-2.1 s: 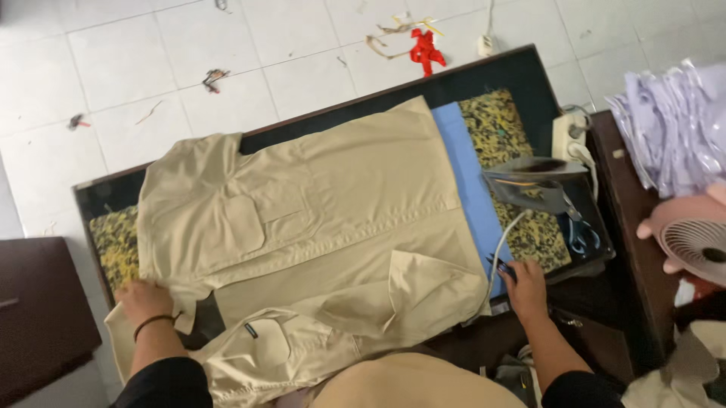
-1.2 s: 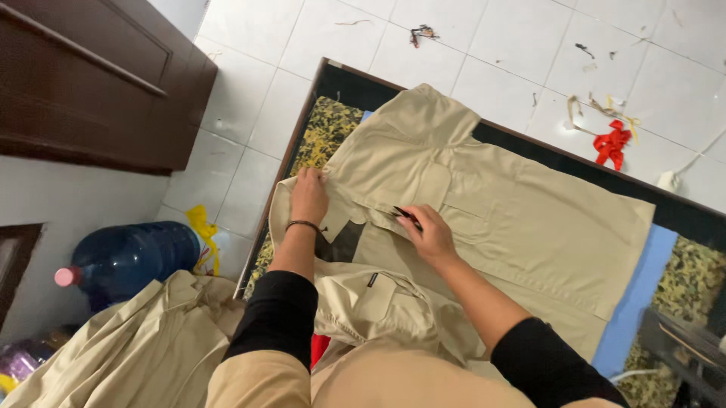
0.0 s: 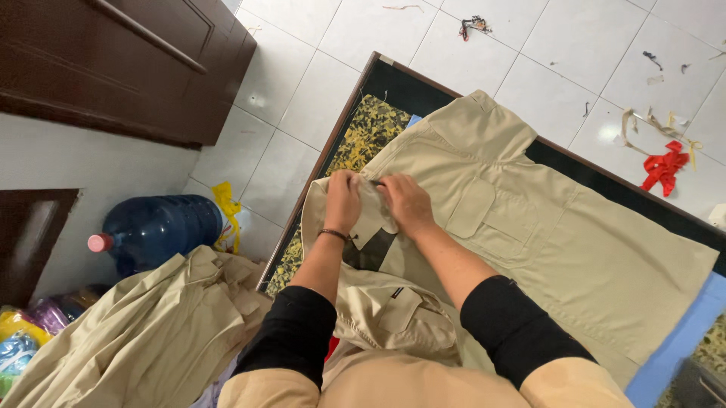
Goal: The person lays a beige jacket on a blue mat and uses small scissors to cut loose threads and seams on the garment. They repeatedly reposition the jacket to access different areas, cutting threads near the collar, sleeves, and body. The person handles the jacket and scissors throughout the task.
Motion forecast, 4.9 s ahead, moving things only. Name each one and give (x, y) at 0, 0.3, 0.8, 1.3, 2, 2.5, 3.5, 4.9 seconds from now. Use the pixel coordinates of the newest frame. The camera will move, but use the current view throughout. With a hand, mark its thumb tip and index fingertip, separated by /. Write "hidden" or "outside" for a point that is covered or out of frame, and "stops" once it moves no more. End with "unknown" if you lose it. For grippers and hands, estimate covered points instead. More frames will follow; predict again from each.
beige jacket: (482, 261) (483, 252) (498, 267) (492, 269) (486, 264) (481, 258) stops
small black thread snips: (378, 184) (511, 214) (527, 401) (578, 369) outside outside stops
left hand: (355, 178)/(355, 181) (249, 173)/(243, 182) (326, 253)/(333, 245) (335, 226)/(333, 223) (350, 238)/(330, 223) (372, 294)/(368, 274) (321, 357)/(313, 349) (303, 310)/(305, 302)
right hand: (377, 186)/(383, 183) (499, 207)/(513, 202) (526, 405)/(530, 387) (574, 374)/(579, 368) outside (580, 393)/(590, 389) outside outside

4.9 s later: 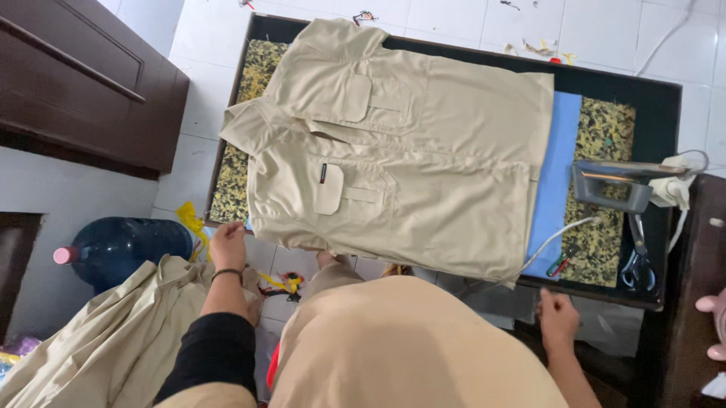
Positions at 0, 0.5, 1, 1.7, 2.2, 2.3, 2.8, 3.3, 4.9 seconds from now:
beige jacket: (391, 156) (400, 156) (403, 159) (256, 202) (79, 337) (59, 351) outside outside hidden
left hand: (240, 230)/(242, 226) (243, 148)/(216, 121) (253, 125)/(251, 116) outside outside outside outside outside (183, 202)/(158, 179)
right hand: (546, 292)/(539, 309) (464, 344)/(469, 324) (433, 293)/(439, 289) (289, 184)/(282, 183) (229, 210)/(223, 208) (223, 209)/(220, 207) (141, 201)/(137, 197) (170, 195)/(169, 194) (335, 236)/(334, 235)

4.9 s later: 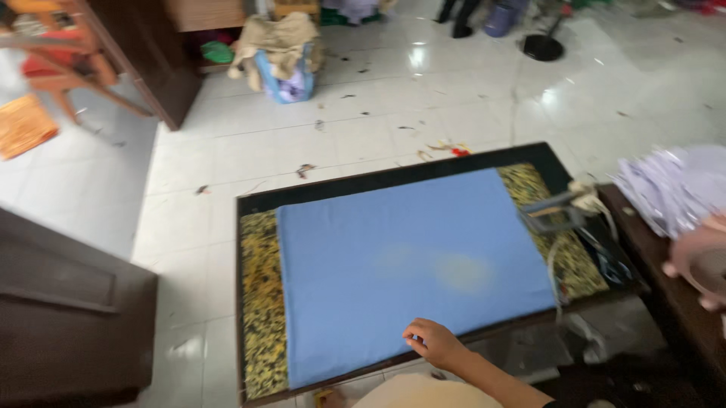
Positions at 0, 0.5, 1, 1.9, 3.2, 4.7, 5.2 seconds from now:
beige jacket: hidden outside outside outside (556, 392) (308, 133) (357, 195)
left hand: (260, 388)/(233, 376) (385, 282)/(393, 265) (437, 265)/(452, 258) (474, 298)/(478, 299) (507, 353)/(580, 295) unknown
right hand: (409, 341)/(407, 341) (516, 377)/(510, 376) outside outside outside (493, 138)/(490, 137) (529, 198)/(528, 194)

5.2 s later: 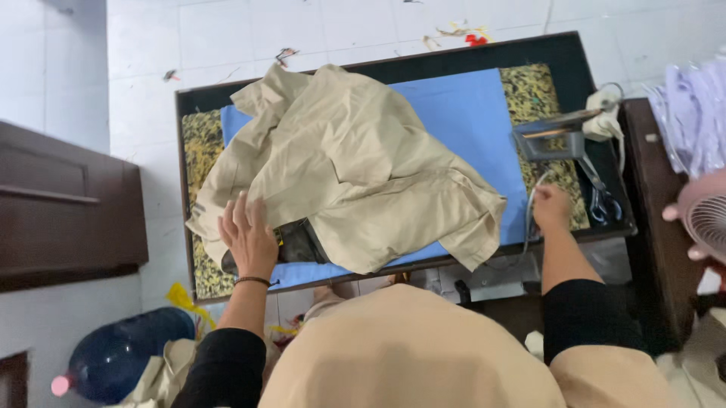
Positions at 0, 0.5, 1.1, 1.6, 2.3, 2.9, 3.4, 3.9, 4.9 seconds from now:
beige jacket: (346, 176) (335, 174) (334, 170) (324, 167) (311, 164) stops
small black thread snips: hidden hidden (561, 210) (373, 199) (368, 191) (382, 191) (382, 194) (376, 193) (373, 193)
left hand: (266, 229)/(260, 203) (329, 207)/(333, 199) (327, 197)/(328, 188) (344, 215)/(342, 206) (348, 196)/(349, 190) (351, 198)/(352, 192) stops
right hand: (537, 192)/(536, 186) (534, 205)/(553, 201) (554, 217)/(567, 215) (346, 205)/(346, 204) (357, 195)/(358, 181) (366, 192)/(367, 184) (368, 194)/(366, 185) (365, 195)/(364, 184) (361, 194)/(361, 185)

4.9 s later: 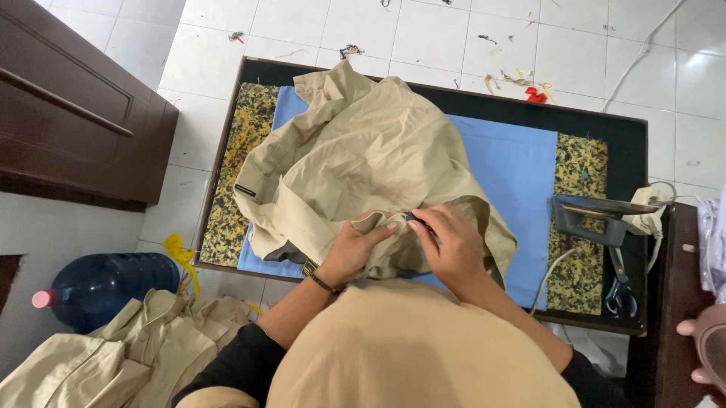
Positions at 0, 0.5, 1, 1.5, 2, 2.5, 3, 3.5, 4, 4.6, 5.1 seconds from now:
small black thread snips: (420, 222) (430, 216) (448, 215) (414, 226) (422, 226) (417, 231) (418, 229) (414, 228) (469, 195) (413, 229) (408, 230)
left hand: (399, 224)/(400, 219) (396, 219)/(399, 218) (388, 211)/(389, 208) (356, 197)/(363, 205) (356, 198)/(366, 204) (361, 199)/(368, 200) (362, 198)/(369, 200) (372, 200)/(375, 205) (364, 203)/(366, 210) (361, 198)/(370, 203) (366, 200)/(373, 205)
right hand: (412, 221)/(414, 213) (405, 214)/(407, 219) (414, 214)/(429, 230) (391, 230)/(394, 229) (419, 228)/(418, 208) (410, 230)/(413, 223) (411, 228)/(415, 222) (386, 226)/(399, 219) (449, 183)/(446, 195) (402, 231)/(406, 213) (401, 232)/(405, 223)

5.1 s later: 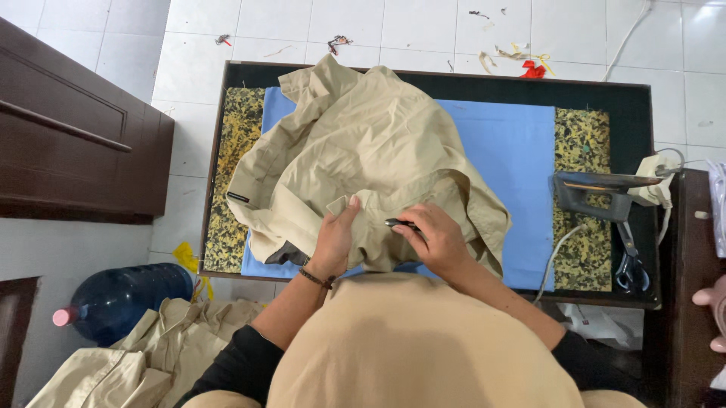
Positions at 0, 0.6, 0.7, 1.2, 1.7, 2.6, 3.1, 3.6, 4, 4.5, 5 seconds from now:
beige jacket: (364, 173) (366, 176) (364, 177) (361, 173) (364, 181) (353, 175) (349, 174) (349, 172) (349, 171) (355, 161) (347, 162)
small black thread snips: (402, 224) (414, 217) (433, 200) (442, 194) (525, 157) (436, 200) (398, 184) (381, 173) (378, 175) (479, 173) (488, 173)
left hand: (357, 197)/(366, 202) (377, 212)/(381, 213) (369, 212)/(373, 212) (323, 193)/(327, 188) (243, 170)/(234, 175) (382, 180)/(380, 170) (375, 166)/(371, 166) (376, 165)/(370, 166) (375, 164)/(369, 165) (269, 120)/(270, 141) (417, 151)/(411, 104)
right hand: (395, 227)/(398, 218) (389, 234)/(396, 210) (406, 213)/(413, 211) (433, 194)/(431, 191) (512, 169)/(518, 170) (423, 201)/(432, 195) (396, 186)/(401, 179) (382, 177)/(386, 174) (379, 177)/(382, 176) (471, 164)/(480, 165) (452, 166)/(463, 158)

